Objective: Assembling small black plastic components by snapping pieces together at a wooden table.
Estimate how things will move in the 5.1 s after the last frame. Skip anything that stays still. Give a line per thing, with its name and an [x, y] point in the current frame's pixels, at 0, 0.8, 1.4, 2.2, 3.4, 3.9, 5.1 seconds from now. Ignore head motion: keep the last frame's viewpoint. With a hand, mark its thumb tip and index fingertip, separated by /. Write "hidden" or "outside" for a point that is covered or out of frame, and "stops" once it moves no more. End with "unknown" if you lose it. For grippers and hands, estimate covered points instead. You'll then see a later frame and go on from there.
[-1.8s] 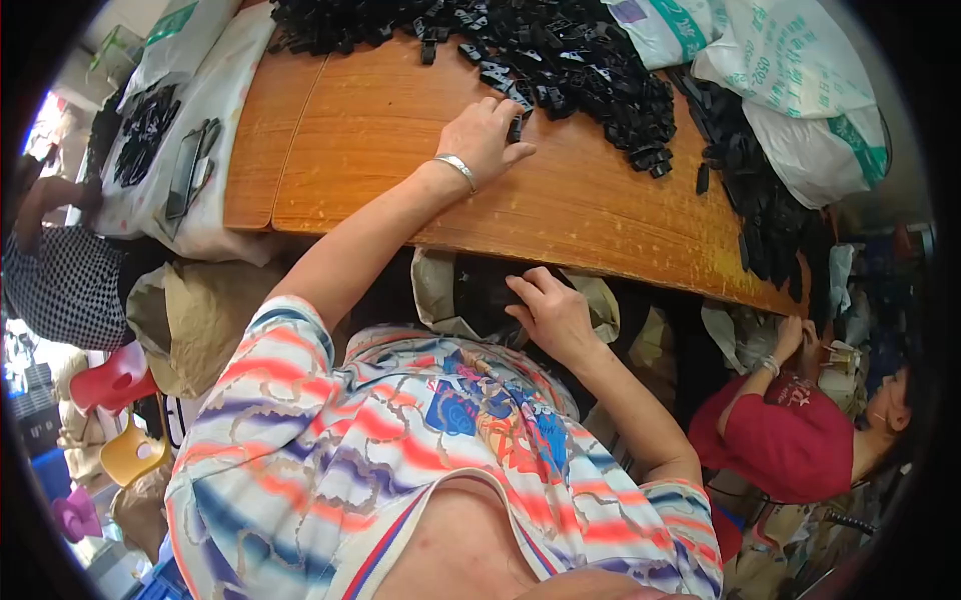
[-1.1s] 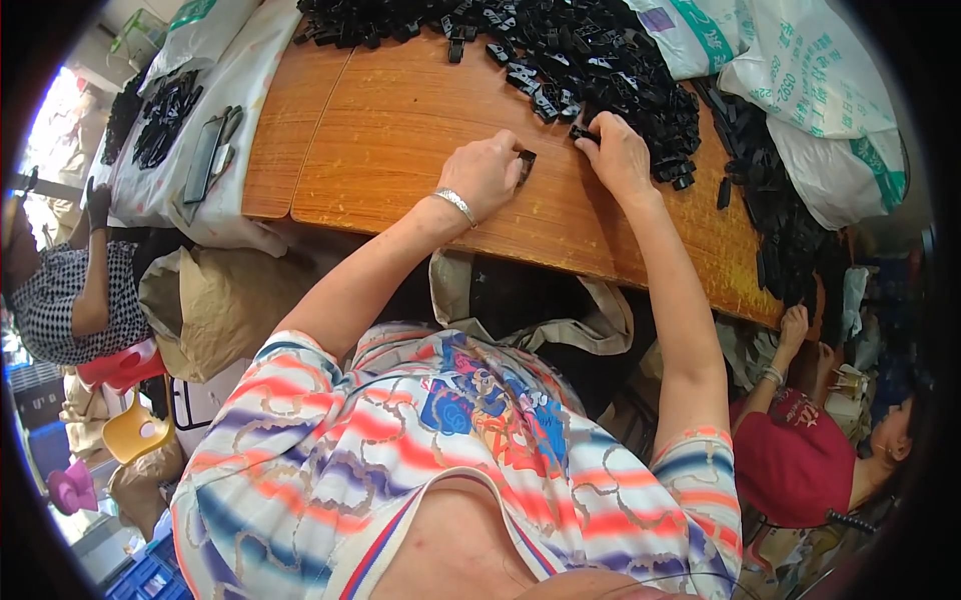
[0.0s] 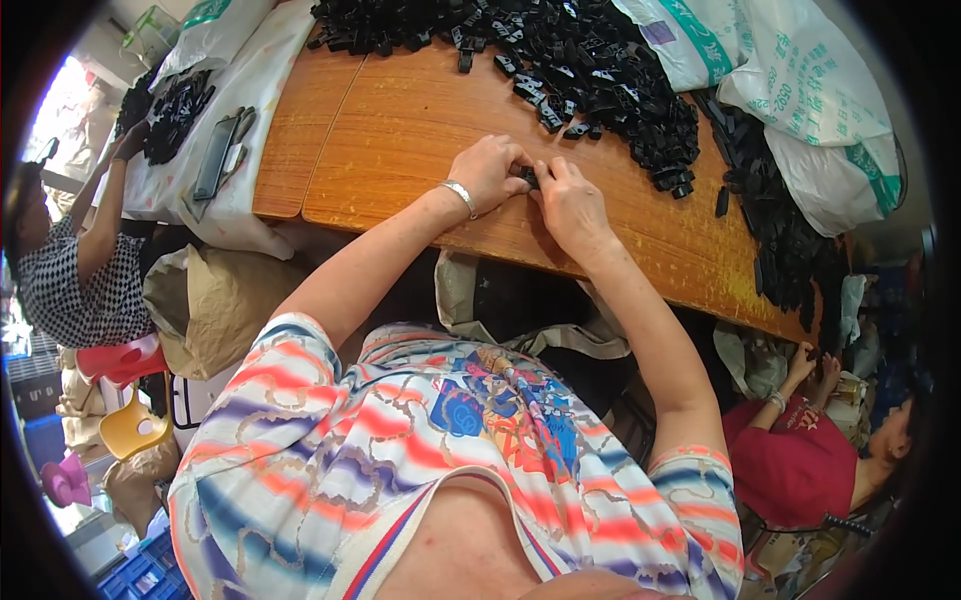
black plastic insert piece: hidden hidden [592, 139] [550, 184] hidden hidden hidden
left hand: [521, 185]/[521, 166] [547, 130]/[542, 117] [531, 187]/[531, 174] [523, 189]/[521, 172] [460, 94]/[463, 55] [506, 104]/[514, 86] [527, 153]/[544, 142]
right hand: [542, 187]/[539, 168] [554, 267]/[559, 259] [591, 141]/[598, 129] [544, 194]/[550, 176] [542, 304]/[545, 286] [567, 209]/[563, 202] [579, 185]/[584, 170]

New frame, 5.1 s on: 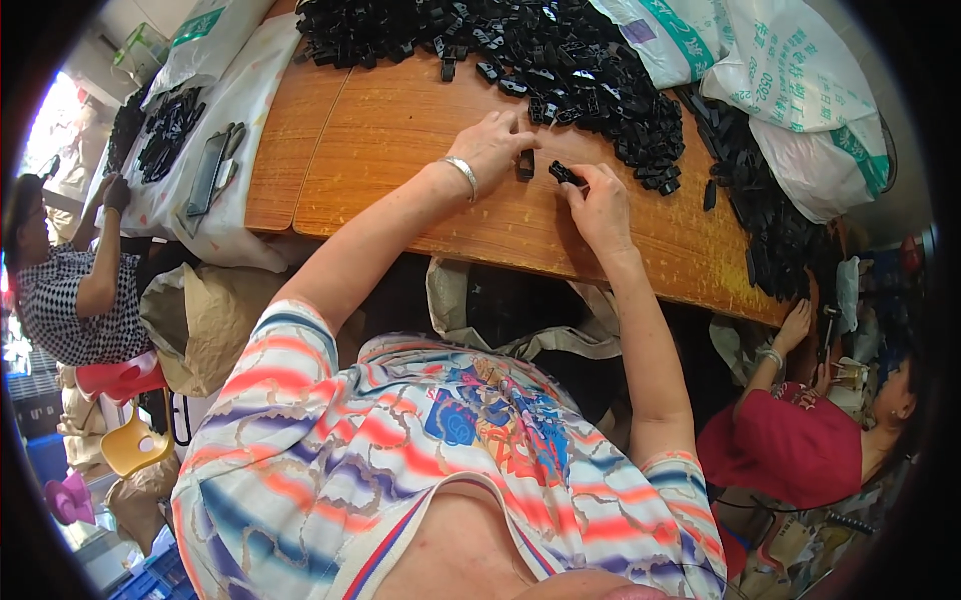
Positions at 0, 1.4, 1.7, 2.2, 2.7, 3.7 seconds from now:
black plastic insert piece: hidden hidden hidden [535, 153] [539, 181] [531, 187]
left hand: [513, 156]/[530, 144] [505, 97]/[513, 76] [516, 110]/[522, 98] [503, 106]/[501, 98] [459, 85]/[458, 57] [484, 163]/[486, 143]
right hand: [566, 185]/[571, 171] [536, 300]/[540, 281] [552, 145]/[542, 130] [539, 156]/[537, 144] [535, 191]/[542, 177] [530, 197]/[531, 175]

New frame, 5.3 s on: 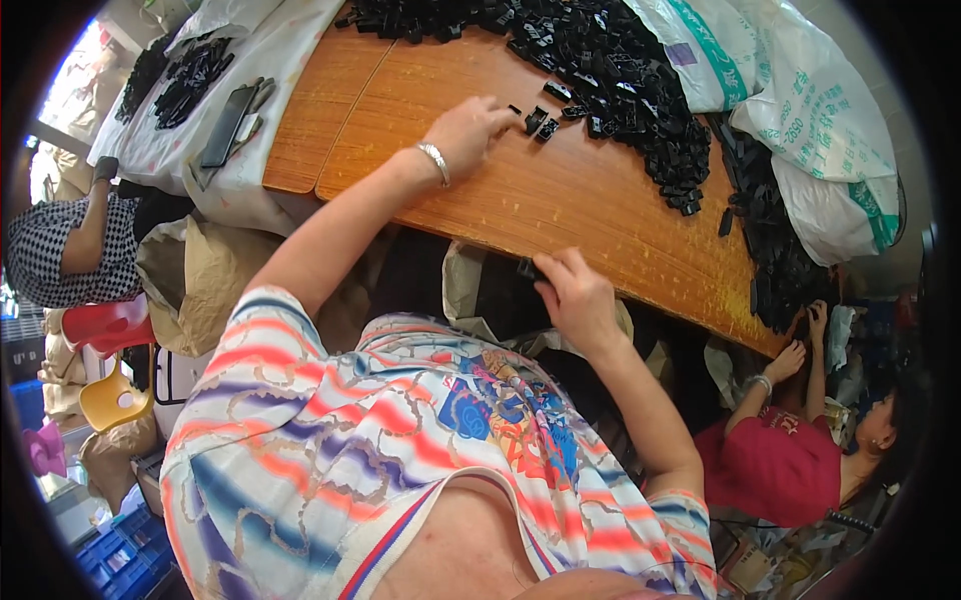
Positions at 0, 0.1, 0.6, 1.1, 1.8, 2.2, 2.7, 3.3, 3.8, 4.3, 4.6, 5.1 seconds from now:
black plastic frame piece: [515, 109] [516, 119] [523, 167] [517, 183] [516, 181] [521, 201] hidden hidden hidden hidden hidden hidden
black plastic insert piece: hidden hidden [589, 119] [578, 175] [531, 185] [528, 206] hidden hidden hidden hidden hidden hidden
black plastic insert piece: hidden hidden hidden hidden hidden hidden hidden hidden [575, 170] [580, 182] [579, 188] [558, 180]
black plastic frame piece: hidden hidden hidden hidden hidden hidden hidden hidden hidden [544, 152] [541, 162] [535, 178]
left hand: [498, 152]/[518, 141] [494, 129]/[515, 122] [506, 163]/[516, 154] [506, 192]/[514, 166] [511, 191]/[511, 171] [510, 207]/[513, 189] [402, 23]/outside [512, 110]/[516, 80] [523, 133]/[527, 109] [538, 154]/[543, 151] [546, 198]/[550, 191] [529, 188]/[536, 164]
right hand: [542, 282]/[539, 256] [536, 306]/[536, 281] [586, 123]/[592, 120] [571, 180]/[578, 166] [537, 189]/[532, 175] [540, 220]/[534, 193] [526, 315]/[527, 296] [562, 185]/[555, 173] [569, 175]/[577, 159] [577, 189]/[583, 173] [579, 192]/[582, 178] [559, 189]/[561, 170]

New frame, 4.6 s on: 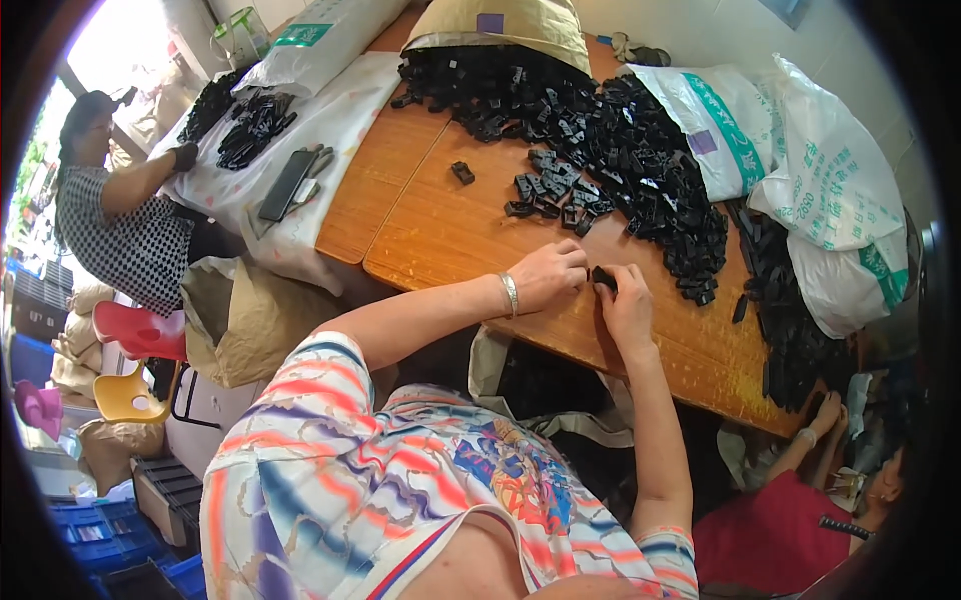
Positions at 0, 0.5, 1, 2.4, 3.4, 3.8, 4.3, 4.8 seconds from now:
black plastic insert piece: [604, 279] [584, 272] [570, 278] hidden hidden hidden hidden hidden
black plastic frame piece: hidden hidden hidden [571, 280] [555, 346] hidden hidden hidden
black plastic insert piece: hidden hidden hidden [610, 261] [560, 351] hidden hidden hidden
black plastic frame piece: hidden hidden hidden hidden hidden [563, 243] [579, 278] [583, 280]
left hand: [572, 288]/[576, 282] [557, 279]/[565, 256] [558, 278]/[560, 261] [557, 276]/[565, 256] [552, 238]/[552, 219] [557, 248]/[562, 233] [568, 281]/[581, 266] [574, 284]/[584, 271]
right hand: [603, 283]/[607, 269] [584, 280]/[587, 262] [574, 286]/[573, 265] [612, 269]/[618, 253] [566, 361]/[568, 339] [647, 288]/[649, 282] [639, 260]/[650, 256] [653, 250]/[661, 250]

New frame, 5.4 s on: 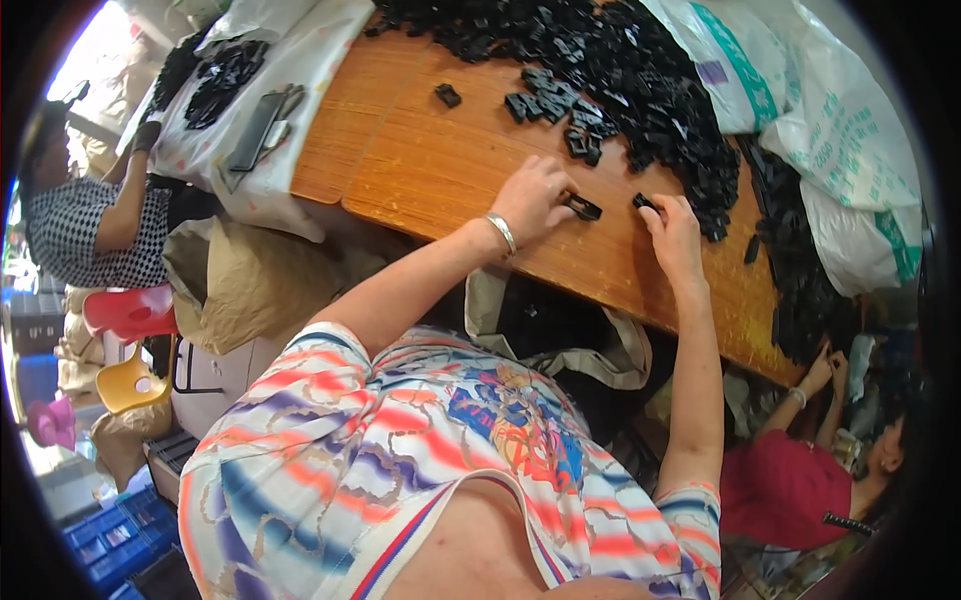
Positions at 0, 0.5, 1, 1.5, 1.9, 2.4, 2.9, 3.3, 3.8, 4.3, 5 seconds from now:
black plastic insert piece: [646, 204] [598, 212] [581, 204] hidden hidden hidden hidden hidden hidden hidden hidden
black plastic frame piece: hidden hidden hidden hidden [582, 158] [582, 168] [574, 194] [568, 190] hidden hidden hidden
black plastic insert piece: hidden hidden hidden hidden [644, 166] [630, 202] [594, 201] [575, 196] hidden hidden hidden
black plastic frame piece: hidden hidden hidden hidden hidden hidden [578, 144] [578, 144] [580, 148] [579, 165] [577, 192]
black plastic insert piece: hidden hidden hidden hidden hidden hidden hidden hidden hidden [696, 223] [622, 211]
left hand: [568, 211]/[574, 190] [569, 209]/[575, 192] [569, 204]/[573, 189] [564, 147]/[590, 142] [568, 156]/[592, 148] [578, 184]/[592, 165] [570, 203]/[577, 184] [567, 199]/[576, 179] [570, 151]/[583, 134] [579, 181]/[579, 174] [561, 195]/[565, 174]
right hand: [652, 209]/[656, 204] [599, 217]/[600, 201] [590, 219]/[588, 201] [574, 293]/[579, 280] [652, 170]/[644, 160] [626, 209]/[635, 195] [591, 205]/[593, 188] [587, 204]/[582, 185] [562, 323]/[570, 302] [691, 229]/[701, 218] [619, 221]/[630, 207]

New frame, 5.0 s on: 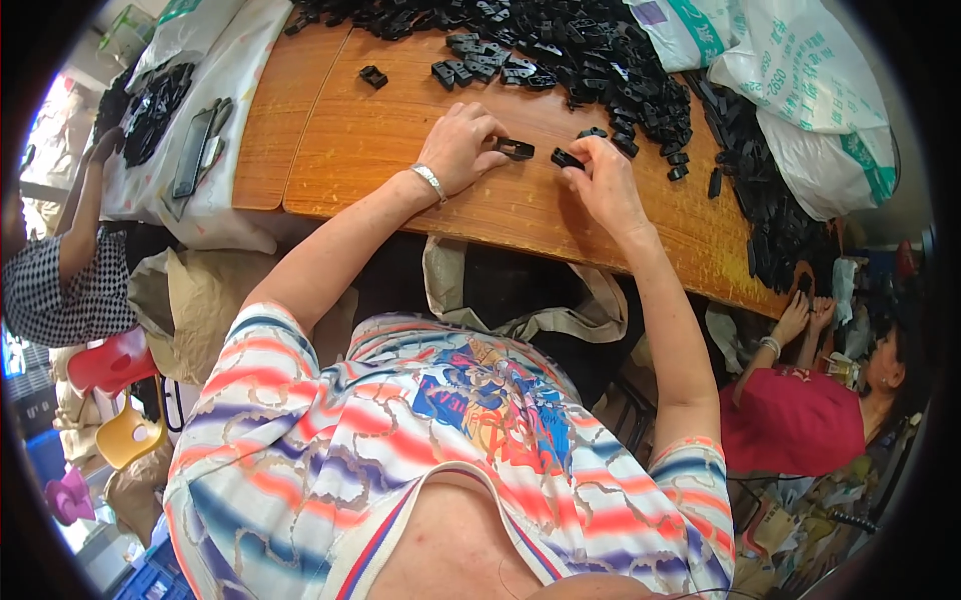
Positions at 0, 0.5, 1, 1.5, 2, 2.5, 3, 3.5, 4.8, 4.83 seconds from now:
black plastic frame piece: [515, 148] [504, 146] [511, 254] hidden hidden hidden hidden hidden hidden hidden
black plastic insert piece: [566, 159] [513, 151] [519, 257] hidden hidden hidden hidden hidden hidden hidden
black plastic frame piece: hidden hidden [453, 81] [507, 141] [504, 154] [512, 152] [505, 150] [513, 198] hidden hidden
black plastic insert piece: [592, 133] [592, 133] [592, 133] [590, 139] [579, 149] [570, 156] [523, 152] [521, 202] hidden hidden
left hand: [500, 154]/[500, 133] [500, 154]/[499, 138] [451, 96]/[460, 76] [499, 130]/[497, 127] [497, 155]/[500, 135] [504, 158]/[505, 138] [501, 163]/[500, 144] [495, 142]/[496, 126] [496, 134]/[517, 126] [496, 136]/[516, 128]
right hand: [565, 169]/[574, 154] [521, 160]/[515, 144] [532, 266]/[526, 244] [592, 146]/[590, 128] [577, 151]/[582, 140] [570, 163]/[573, 145] [524, 158]/[519, 139] [530, 214]/[526, 191] [606, 138]/[604, 123] [597, 140]/[595, 123]

